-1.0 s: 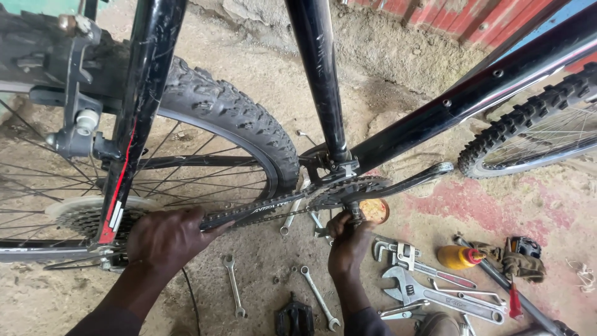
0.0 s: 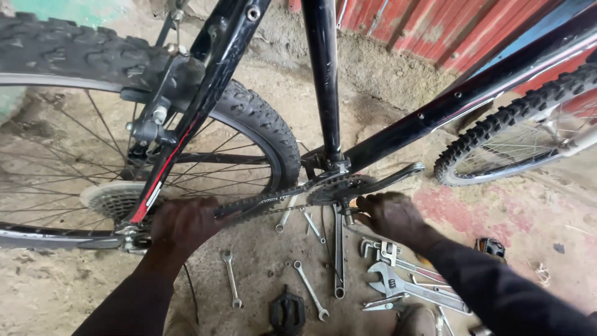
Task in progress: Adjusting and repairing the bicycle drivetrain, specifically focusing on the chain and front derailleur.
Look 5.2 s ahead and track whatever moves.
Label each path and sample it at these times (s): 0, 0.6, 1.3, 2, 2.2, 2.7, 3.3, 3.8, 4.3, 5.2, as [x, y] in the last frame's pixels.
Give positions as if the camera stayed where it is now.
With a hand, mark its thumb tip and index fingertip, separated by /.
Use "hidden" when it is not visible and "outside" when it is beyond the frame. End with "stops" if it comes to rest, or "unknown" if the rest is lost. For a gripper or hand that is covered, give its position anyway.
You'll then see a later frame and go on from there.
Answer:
metal socket wrench with dark handle: [359, 211] [363, 211] [328, 221] [326, 213] [333, 214] [324, 219] [365, 212] [320, 269] [322, 274] [322, 274]
left hand: [236, 212]/[206, 211] [240, 213]/[208, 214] [234, 221]/[215, 211] [239, 216]/[209, 214] [235, 219]/[214, 209] [221, 220]/[220, 202] [222, 220]/[228, 196] [239, 216]/[207, 211] [245, 215]/[218, 207] [243, 218]/[209, 213]
right hand: [357, 216]/[361, 209] [352, 217]/[369, 210] [352, 216]/[325, 224] [351, 208]/[330, 212] [354, 209]/[337, 209] [350, 214]/[316, 222] [352, 216]/[367, 220] [321, 277]/[330, 280] [327, 217]/[345, 200] [348, 200]/[351, 198]

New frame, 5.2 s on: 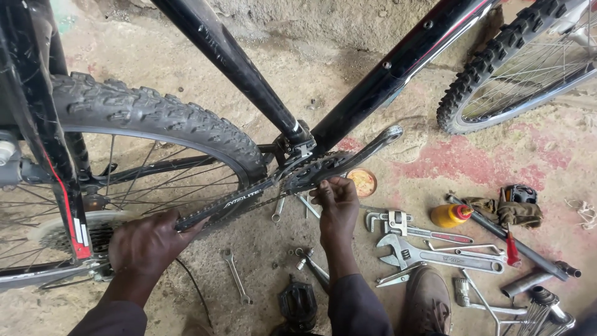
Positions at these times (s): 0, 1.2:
right hand: [325, 181]/[329, 178] [296, 319]/[300, 310]

